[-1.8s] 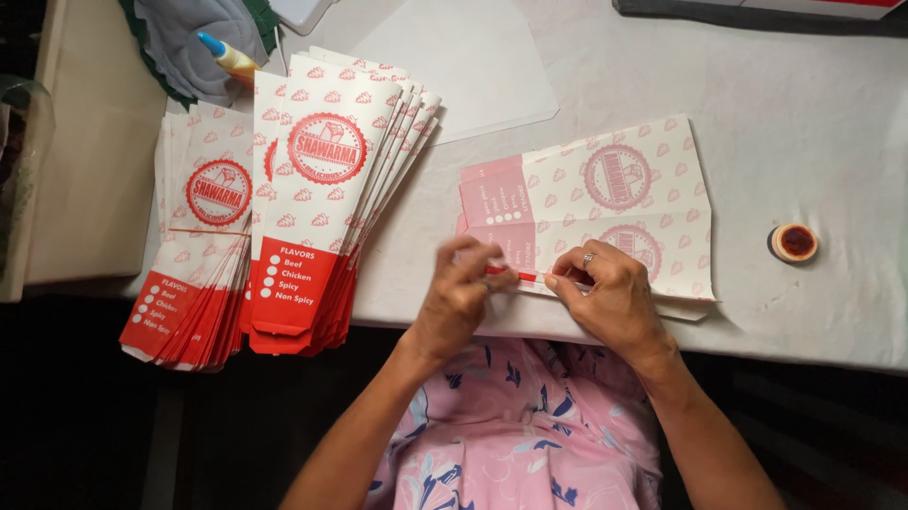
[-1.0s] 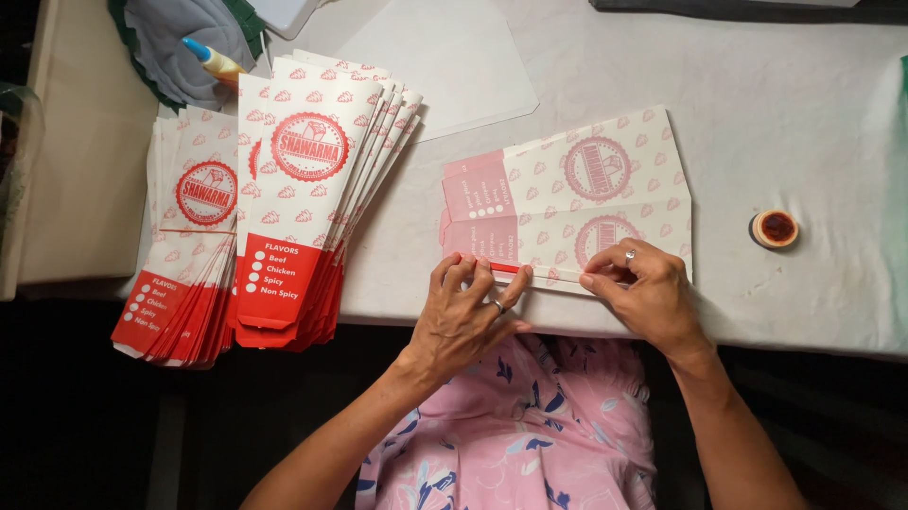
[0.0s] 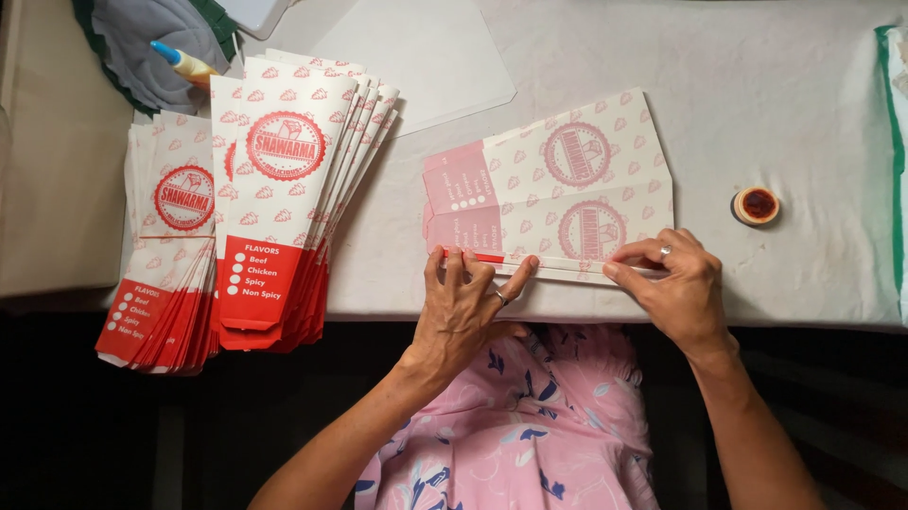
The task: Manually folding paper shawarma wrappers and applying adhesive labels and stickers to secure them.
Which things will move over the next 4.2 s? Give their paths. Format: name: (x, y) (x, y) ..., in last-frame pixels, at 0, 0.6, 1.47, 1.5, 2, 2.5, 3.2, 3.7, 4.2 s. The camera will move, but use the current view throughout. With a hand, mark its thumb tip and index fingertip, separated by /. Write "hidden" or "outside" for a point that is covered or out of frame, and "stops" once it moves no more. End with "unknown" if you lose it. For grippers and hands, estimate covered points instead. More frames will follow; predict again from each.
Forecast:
small round orange cap: (756, 205) (756, 205) (636, 280) (609, 279) (616, 287) (553, 273) hidden hidden hidden
left hand: (523, 331)/(538, 260) (524, 337)/(535, 258) (521, 323)/(532, 259) (521, 323)/(533, 259) (522, 322)/(530, 258) (525, 322)/(510, 248) (550, 273)/(549, 256) (476, 255)/(477, 246) (408, 252)/(409, 232)
right hand: (604, 264)/(615, 258) (718, 250)/(728, 238) (613, 285)/(619, 273) (592, 284)/(597, 273) (599, 291)/(608, 278) (543, 290)/(568, 230) (549, 277)/(555, 268) (552, 275)/(551, 266) (551, 265)/(553, 263)

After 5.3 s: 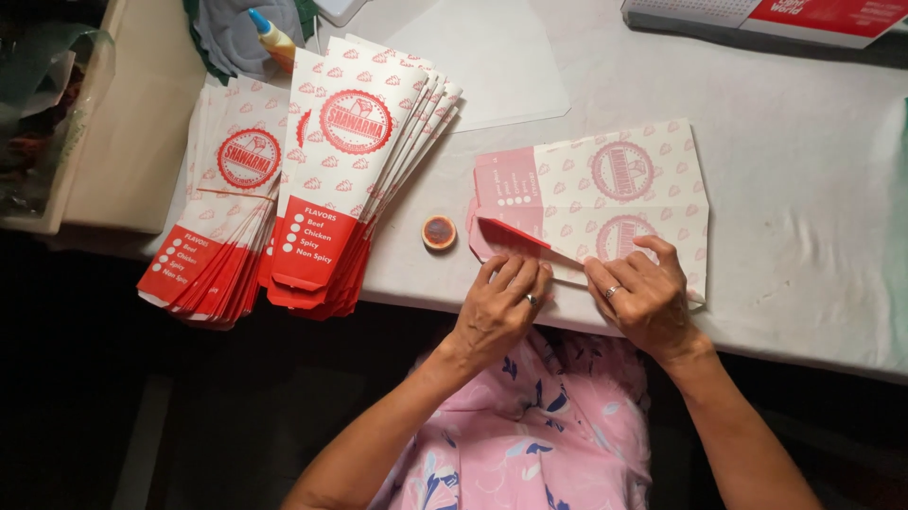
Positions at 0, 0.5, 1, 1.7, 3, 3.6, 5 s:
red and white shawarma wrapper: (596, 207) (580, 198) (588, 205) (590, 219) (602, 231) (599, 230) (590, 230)
left hand: (549, 283)/(550, 267) (570, 282)/(560, 239) (572, 281)/(554, 242) (528, 247)/(537, 238) (524, 231)/(525, 236) (581, 283)/(585, 240) (604, 338)/(598, 242)
right hand: (587, 268)/(588, 265) (591, 205)/(609, 216) (601, 128)/(602, 134) (575, 243)/(577, 248) (671, 275)/(655, 275) (653, 288)/(633, 273) (584, 207)/(576, 186)

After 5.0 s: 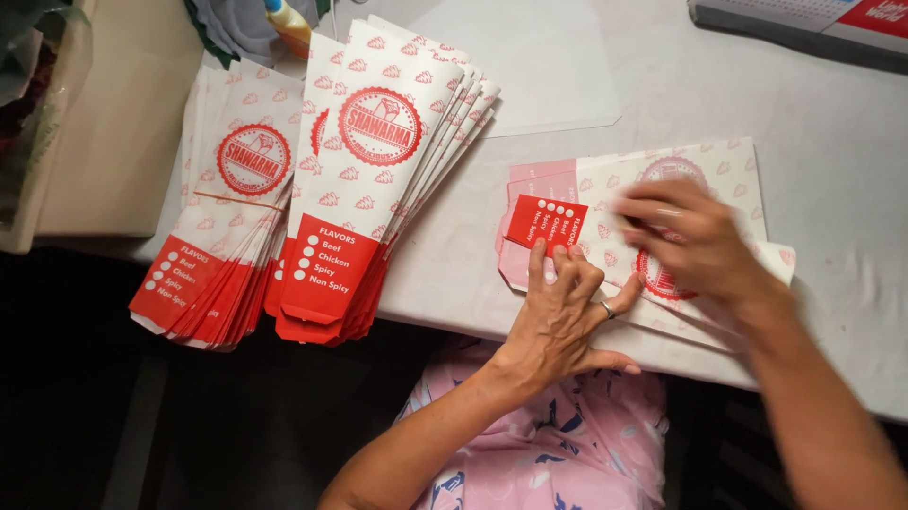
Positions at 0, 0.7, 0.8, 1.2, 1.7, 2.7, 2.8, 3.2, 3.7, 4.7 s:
red and white shawarma wrapper: (631, 258) (634, 258) (637, 258) (651, 261) (642, 252) (361, 166) (356, 164) (369, 166) (372, 159) (386, 167)
small round orange cap: hidden (590, 213) (720, 225) (547, 216) (820, 264) (833, 276) stops
loose stack of folded shawarma wrappers: (369, 181) (369, 181) (369, 181) (369, 181) (369, 181) (369, 181) (369, 181) (379, 188) (385, 184) (390, 181)
left hand: (638, 377)/(640, 273) (639, 375)/(632, 277) (637, 375)/(642, 275) (635, 375)/(627, 293) (592, 288)/(645, 267) (408, 248)/(321, 185) (397, 250)/(319, 185) (396, 242)/(323, 206) (398, 243)/(321, 188) (398, 239)/(327, 195)
right hand: (627, 232)/(620, 208) (584, 226)/(576, 206) (709, 237)/(712, 210) (536, 233)/(529, 204) (808, 267)/(827, 247) (821, 288)/(848, 251) (803, 299)/(826, 265) (664, 335)/(677, 319) (665, 337)/(673, 316) (320, 123)/(303, 125)

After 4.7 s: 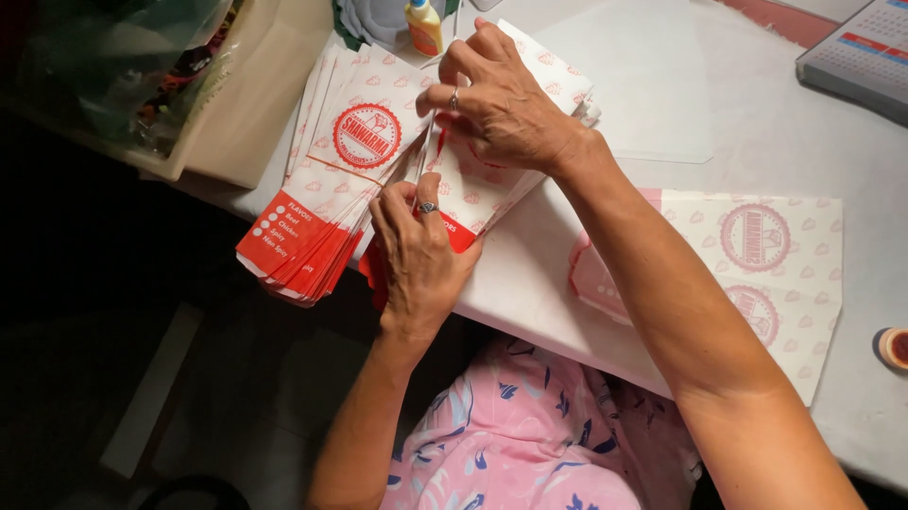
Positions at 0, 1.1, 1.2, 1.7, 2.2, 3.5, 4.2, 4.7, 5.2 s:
left hand: (477, 232)/(431, 179) (463, 217)/(441, 179) (466, 219)/(442, 182) (618, 298)/(628, 286) (654, 319)/(646, 325) (655, 325)/(646, 319) (647, 315)/(646, 314) (648, 318)/(654, 316) (605, 296)/(598, 299)
right hand: (436, 112)/(423, 111) (429, 138)/(413, 87) (465, 137)/(462, 83) (767, 367)/(776, 356) (755, 380)/(772, 375) (767, 372)/(772, 376) (739, 354)/(748, 362) (660, 328)/(666, 331) (658, 329)/(661, 330)

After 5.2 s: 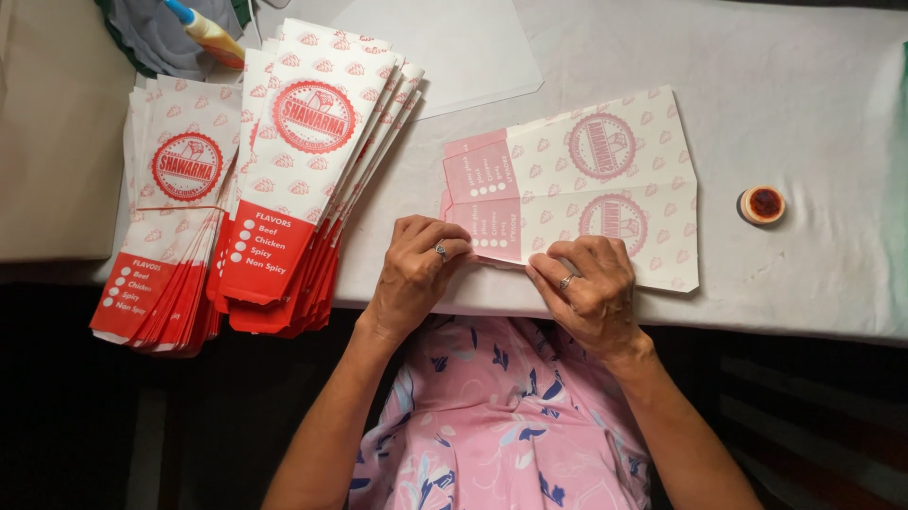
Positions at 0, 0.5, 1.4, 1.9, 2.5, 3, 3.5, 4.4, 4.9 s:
small round orange cap: (762, 205) (762, 205) (762, 205) (762, 205) (762, 205) (762, 205) (762, 205) (693, 273) (685, 281)
left hand: (474, 248)/(468, 253) (475, 238)/(466, 246) (490, 255)/(496, 258) (518, 288)/(532, 251) (551, 316)/(561, 253) (553, 326)/(564, 253) (551, 320)/(561, 255) (546, 320)/(559, 252) (544, 324)/(559, 253)
right hand: (531, 263)/(535, 263) (532, 247)/(541, 252) (536, 252)/(541, 248) (583, 258)/(591, 259) (614, 264)/(623, 264) (620, 264)/(634, 262) (676, 262)/(681, 254) (674, 280)/(690, 261) (667, 292)/(680, 276)

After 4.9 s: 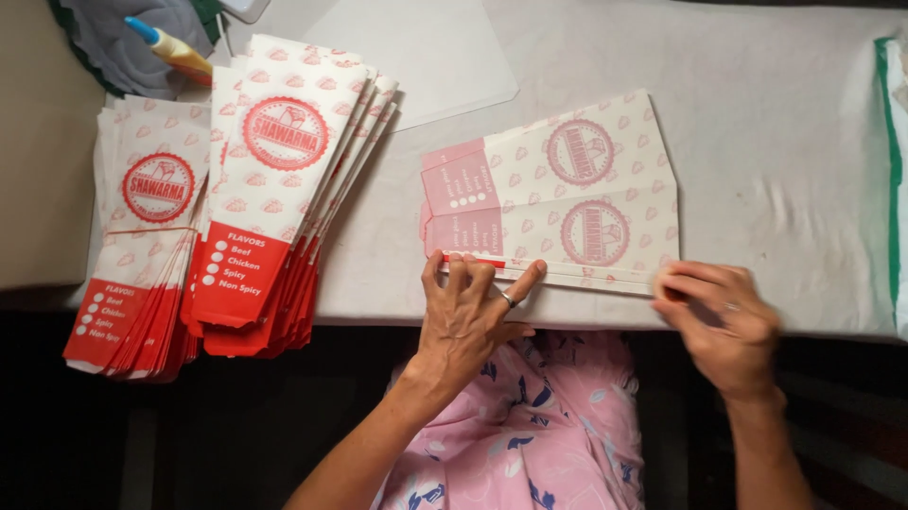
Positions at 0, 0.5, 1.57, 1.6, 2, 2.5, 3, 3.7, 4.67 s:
small round orange cap: (668, 288) (521, 265) hidden hidden hidden hidden hidden (391, 247) (391, 247)
left hand: (532, 333)/(543, 262) (534, 331)/(499, 239) (486, 269)/(482, 247) (470, 264)/(463, 240) (539, 280)/(533, 260) (425, 252)/(429, 223) (461, 252)/(453, 258) (520, 289)/(515, 269) (536, 287)/(522, 249)
right hand: (652, 298)/(664, 282) (503, 282)/(527, 232) (560, 281)/(566, 269) (560, 282)/(566, 269) (562, 282)/(566, 269) (565, 277)/(571, 269) (567, 271)/(573, 267) (562, 253)/(569, 258) (563, 149)/(574, 154)

